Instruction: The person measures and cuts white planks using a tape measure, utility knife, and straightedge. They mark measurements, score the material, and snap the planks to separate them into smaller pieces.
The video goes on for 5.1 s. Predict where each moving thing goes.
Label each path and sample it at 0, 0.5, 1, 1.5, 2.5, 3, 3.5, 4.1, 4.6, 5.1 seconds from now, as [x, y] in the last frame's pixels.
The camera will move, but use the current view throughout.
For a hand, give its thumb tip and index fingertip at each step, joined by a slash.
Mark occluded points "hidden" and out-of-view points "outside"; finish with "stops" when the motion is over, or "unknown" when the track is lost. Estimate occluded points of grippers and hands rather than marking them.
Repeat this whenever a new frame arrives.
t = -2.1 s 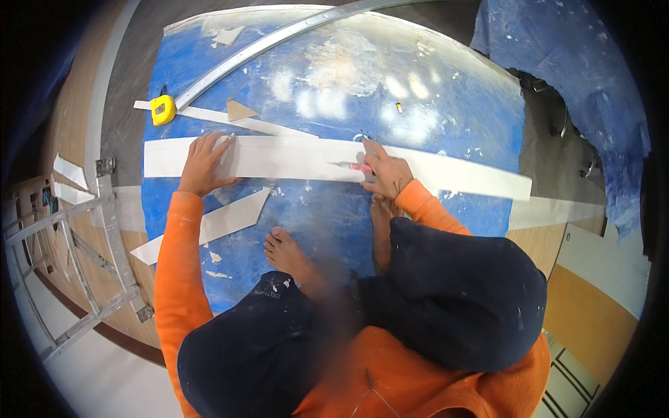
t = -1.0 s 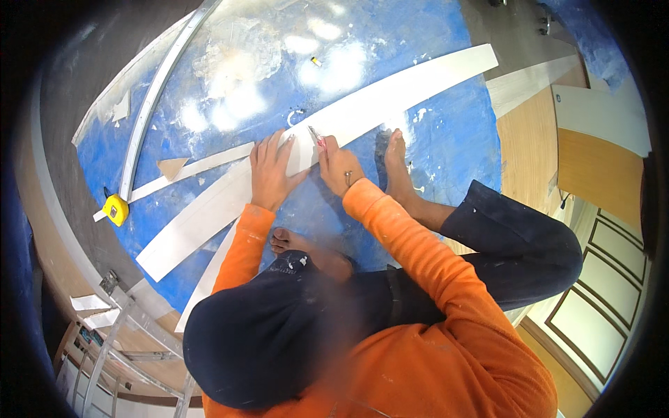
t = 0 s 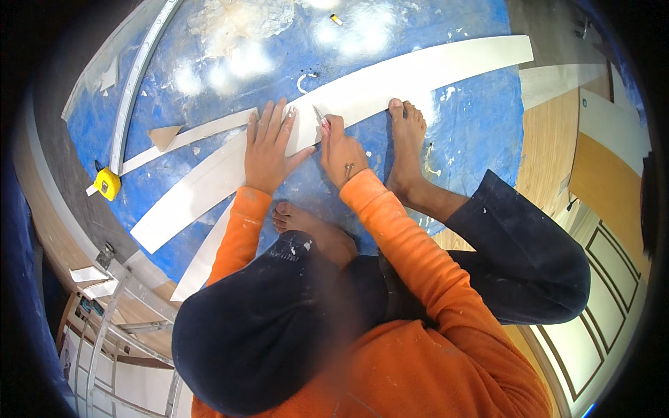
red utility knife: [323, 123] [324, 121] [322, 122] [324, 116] [316, 111] [314, 111] [315, 113] [324, 127] [329, 139] [333, 144]
right hand: [323, 130]/[330, 123] [323, 130]/[331, 122] [323, 129]/[331, 124] [322, 126]/[330, 117] [316, 120]/[327, 119] [314, 121]/[326, 130] [316, 122]/[327, 131] [325, 132]/[335, 143] [329, 142]/[339, 152] [332, 150]/[342, 159]

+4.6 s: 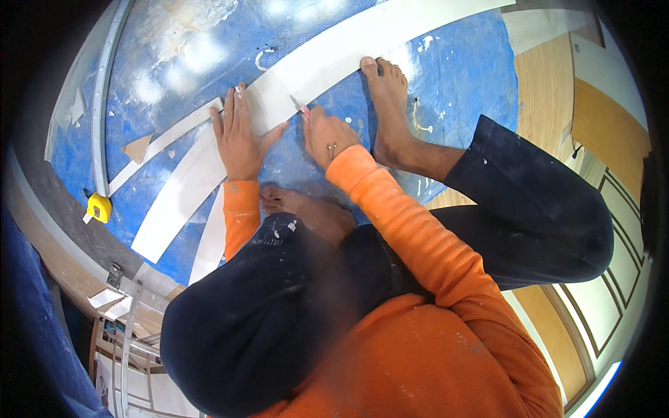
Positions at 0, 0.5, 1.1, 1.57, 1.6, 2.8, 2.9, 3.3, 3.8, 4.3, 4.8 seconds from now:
red utility knife: [304, 112] [309, 117] [315, 123] [326, 78] [320, 64] [400, 93] [398, 105] [333, 160] [331, 169] [265, 107] [231, 97]
white plank with brown backing: [232, 136] [233, 137] [231, 136] [240, 138] [239, 137] [202, 168] [181, 163] [152, 101] [169, 105] [60, 142] [78, 255]
long white plank section with brown backing: [387, 25] [387, 25] [387, 25] [414, 16] [415, 15] [460, 28] [457, 29] [427, 39] [419, 48] [398, 4] [377, 31]
left hand: [287, 122]/[242, 87] [286, 122]/[242, 87] [286, 119]/[243, 85] [284, 125]/[255, 79] [283, 125]/[257, 81] [287, 162]/[274, 133] [270, 157]/[263, 136] [248, 140]/[263, 124] [147, 83]/[146, 84] unknown
right hand: [304, 116]/[317, 124] [309, 123]/[323, 130] [317, 131]/[329, 136] [325, 84]/[331, 70] [321, 71]/[326, 58] [345, 73]/[387, 73] [337, 103]/[383, 85] [324, 132]/[326, 130] [328, 146]/[331, 144] [261, 98]/[262, 89] [225, 103]/[235, 102]

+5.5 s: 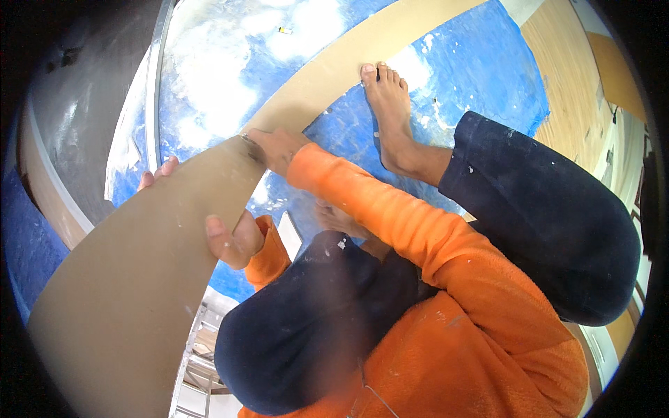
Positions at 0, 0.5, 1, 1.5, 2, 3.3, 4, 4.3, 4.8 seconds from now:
red utility knife: [253, 142] [263, 152] [282, 135] [252, 166] [179, 154] [256, 180] [227, 109] [167, 81] [163, 63]
white plank with brown backing: [152, 256] [152, 253] [148, 255] [140, 270] [109, 245] [180, 191] [200, 153] [187, 138] [202, 141]
left hand: [204, 217]/[139, 187] [202, 216]/[136, 190] [177, 234]/[133, 202] [163, 250]/[116, 222] [114, 266]/[113, 235] [189, 205]/[218, 172] [186, 168]/[212, 140] [192, 163]/[215, 140] [194, 158]/[219, 133]
right hand: [264, 152]/[256, 142] [281, 160]/[271, 152] [289, 146]/[283, 136] [268, 170]/[259, 162] [184, 201]/[176, 161] [251, 207]/[262, 193] [212, 131]/[209, 120] [161, 111]/[192, 103] [155, 104]/[184, 95]

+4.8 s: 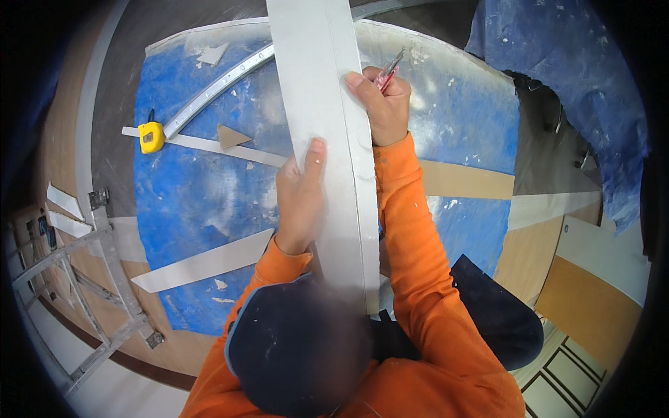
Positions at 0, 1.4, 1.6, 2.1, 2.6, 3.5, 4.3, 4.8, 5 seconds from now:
red utility knife: [387, 75] [312, 133] [297, 136] [293, 64] [285, 56] [296, 108] [324, 189] [310, 115] [320, 119]
white plank with brown backing: [330, 136] [321, 160] [307, 157] [310, 156] [310, 154] [313, 156] [310, 156] [303, 119] [307, 115]
narrow white plank strip: hidden [314, 164] [297, 171] [296, 159] [298, 153] [298, 160] [293, 166] [285, 115] [289, 113]
left hand: [315, 138]/[329, 141] [291, 108]/[298, 113] [279, 90]/[277, 93] [286, 78]/[275, 71] [285, 82]/[275, 66] [286, 74]/[281, 65] [295, 86]/[282, 80] [296, 38]/[288, 37] [296, 38]/[288, 37]
right hand: [345, 79]/[364, 103] [300, 144]/[311, 139] [289, 147]/[300, 142] [293, 67]/[293, 56] [286, 59]/[285, 51] [298, 113]/[295, 107] [327, 192]/[317, 180] [312, 117]/[305, 111] [320, 123]/[313, 116]

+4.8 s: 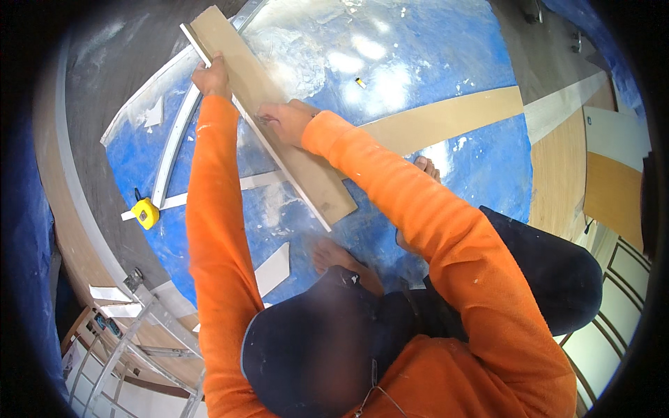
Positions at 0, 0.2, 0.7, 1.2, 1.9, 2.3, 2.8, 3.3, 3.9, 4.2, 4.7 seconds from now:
red utility knife: [269, 119] [281, 118] [312, 168] [332, 173] [332, 172] [303, 153] [353, 214] [328, 109] [321, 171] [306, 181] [80, 374]
white plank with brown backing: [272, 120] [273, 114] [275, 115] [284, 118] [288, 119] [276, 105] [275, 104] [272, 92] [258, 138] [138, 176] [88, 387]
narrow white plank strip: [252, 125] [255, 121] [256, 122] [266, 124] [275, 130] [251, 108] [243, 102] [167, 194] [203, 246] stops
left hand: [220, 52]/[215, 53] [221, 51]/[214, 53] [222, 48]/[215, 48] [229, 47]/[223, 46] [279, 96]/[269, 91] [259, 73]/[253, 70] [249, 63]/[246, 65] [206, 214]/[200, 213] [189, 140]/[212, 125] [71, 180]/[79, 155] unknown
right hand: [271, 121]/[263, 117] [282, 123]/[273, 119] [319, 173]/[308, 166] [340, 178]/[327, 170] [332, 174]/[322, 163] [308, 156]/[297, 148] [360, 215]/[347, 207] [312, 126]/[330, 101] [313, 191]/[284, 154] [296, 202]/[281, 180] unknown

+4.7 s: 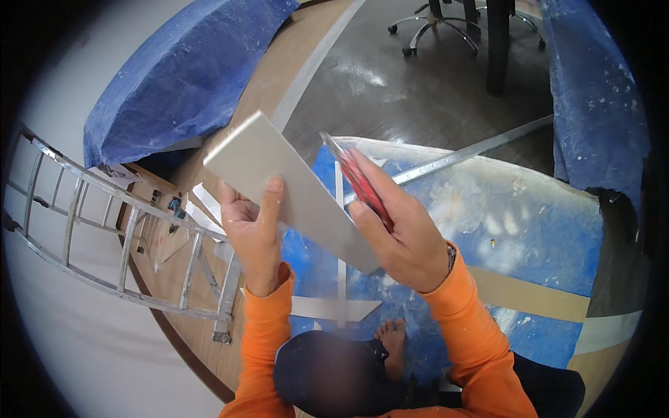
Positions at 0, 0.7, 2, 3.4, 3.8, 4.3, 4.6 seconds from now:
red utility knife: [359, 183] [343, 217] [378, 277] [379, 282] [379, 278] [385, 280] [385, 279]
white plank with brown backing: [287, 188] [281, 197] [270, 242] [283, 251] [285, 248] [290, 253] [298, 250]
left hand: [276, 178]/[251, 159] [261, 185]/[238, 163] [295, 248]/[288, 237] [287, 258]/[273, 239] [290, 255]/[277, 238] [283, 258]/[279, 241] [294, 256]/[290, 238]
right hand: [358, 207]/[356, 150] [340, 236]/[330, 179] [372, 280]/[372, 264] [378, 282]/[374, 269] [379, 281]/[377, 267] [387, 282]/[386, 272] [387, 282]/[386, 271]

